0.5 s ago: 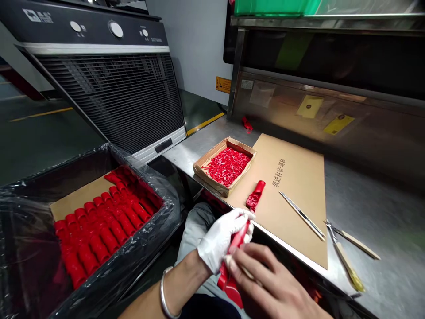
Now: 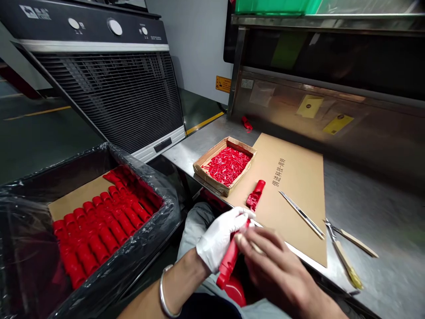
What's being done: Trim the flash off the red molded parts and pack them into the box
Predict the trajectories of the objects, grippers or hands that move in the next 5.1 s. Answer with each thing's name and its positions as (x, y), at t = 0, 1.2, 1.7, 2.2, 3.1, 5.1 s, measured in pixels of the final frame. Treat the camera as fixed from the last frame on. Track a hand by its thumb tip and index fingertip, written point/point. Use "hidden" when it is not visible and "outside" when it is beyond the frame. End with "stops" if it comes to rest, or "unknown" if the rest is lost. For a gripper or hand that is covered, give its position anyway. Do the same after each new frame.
red molded part: (231, 255) hidden hidden hidden (102, 181) (102, 181)
red molded part: (256, 196) (256, 196) (256, 196) (259, 190) (239, 240) (237, 248)
white wedge-shaped sponge: (255, 245) hidden hidden hidden (285, 273) hidden

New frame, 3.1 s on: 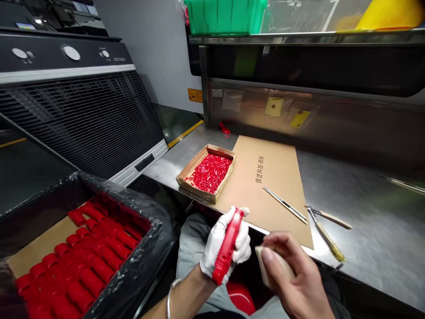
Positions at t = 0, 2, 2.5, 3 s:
red molded part: (228, 245) (227, 254) (224, 254) hidden
white wedge-shaped sponge: (272, 267) hidden (245, 253) (242, 255)
left hand: (233, 208)/(249, 214) (238, 213)/(249, 226) (239, 214)/(246, 226) unknown

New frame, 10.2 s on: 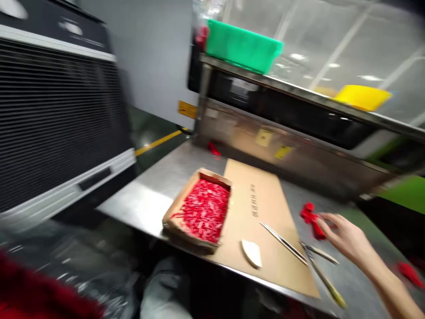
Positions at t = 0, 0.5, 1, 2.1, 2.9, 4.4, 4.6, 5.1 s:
red molded part: (317, 228) (329, 226) (362, 271) (313, 296) outside outside outside outside
cutting pliers with beige handles: (320, 265) (320, 265) (320, 265) (311, 258) outside outside stops
right hand: (318, 220)/(318, 222) (324, 220)/(326, 221) (359, 258)/(346, 265) (333, 272)/(331, 251) outside outside outside outside

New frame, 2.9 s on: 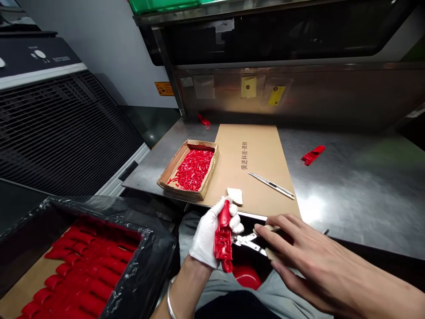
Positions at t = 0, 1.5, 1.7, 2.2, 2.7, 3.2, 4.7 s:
red molded part: (224, 237) (226, 251) (227, 250) (226, 248) (225, 254) (226, 246) (229, 252)
cutting pliers with beige handles: (260, 244) (253, 256) (253, 255) (252, 255) (250, 263) (250, 256) (248, 261)
left hand: (225, 199)/(231, 203) (240, 216)/(237, 218) (240, 216)/(235, 216) (237, 213)/(233, 214) (244, 219)/(242, 221) (239, 212)/(235, 214) (234, 214)/(238, 217)
right hand: (278, 259)/(256, 233) (253, 265)/(250, 249) (254, 268)/(250, 250) (254, 259)/(248, 241) (259, 266)/(249, 252) (253, 258)/(248, 242) (259, 260)/(258, 262)

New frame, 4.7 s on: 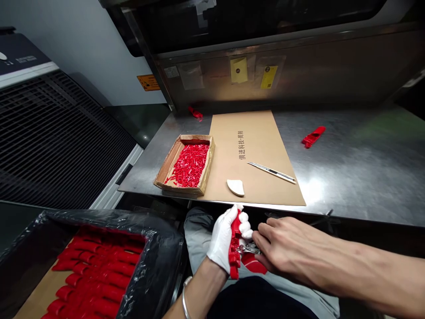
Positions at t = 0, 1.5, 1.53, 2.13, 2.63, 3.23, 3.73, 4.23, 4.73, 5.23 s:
red molded part: (235, 244) (222, 238) (220, 237) (191, 232) (197, 237) (212, 232) (224, 230) (220, 229) (222, 233) (225, 233)
cutting pliers with beige handles: (254, 249) (244, 241) (242, 240) (217, 216) (228, 242) (239, 233) (248, 229) (246, 231) (241, 235) (245, 236)
left hand: (236, 206)/(241, 209) (224, 201)/(229, 203) (221, 201)/(226, 203) (186, 198)/(190, 196) (186, 198)/(197, 192) (207, 193)/(213, 190) (224, 189)/(233, 191) (224, 187)/(230, 190) (227, 191)/(231, 196) (230, 191)/(232, 195)
right hand: (266, 249)/(265, 251) (268, 251)/(253, 241) (265, 250)/(251, 240) (226, 224)/(221, 217) (243, 252)/(227, 228) (253, 241)/(234, 219) (264, 245)/(247, 221) (257, 243)/(241, 219) (269, 246)/(242, 231) (266, 244)/(247, 224)

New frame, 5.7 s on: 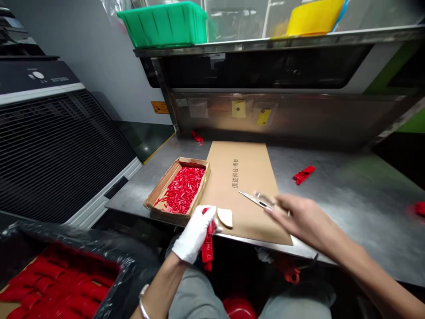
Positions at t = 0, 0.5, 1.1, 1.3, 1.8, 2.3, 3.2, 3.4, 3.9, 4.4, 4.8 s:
red molded part: (208, 241) (206, 224) (204, 208) stops
red molded part: (304, 175) (302, 167) (240, 247) (240, 259) (226, 272) (223, 274) (226, 290) (226, 280) (219, 277) (211, 273) (198, 269)
cutting pliers with beige handles: (271, 205) (308, 165) (273, 234) (261, 238) (261, 260) (255, 286) (249, 292) (250, 290) (243, 285) (231, 276) (217, 271)
left hand: (217, 206)/(215, 212) (218, 186)/(220, 184) (230, 211)/(243, 211) (228, 224)/(239, 222) (223, 231)/(229, 236) (224, 236)/(226, 248) (244, 252)/(234, 265) (242, 248)/(233, 260) (228, 239)/(224, 246) (212, 233)/(211, 241) (204, 229)/(206, 231)
right hand: (270, 208)/(278, 211) (298, 167)/(304, 167) (254, 248)/(252, 237) (245, 257)/(248, 249) (254, 279)/(249, 260) (261, 310)/(244, 264) (265, 298)/(244, 275) (258, 299)/(241, 269) (248, 291)/(249, 282) (239, 283)/(236, 270) (224, 279)/(231, 272)

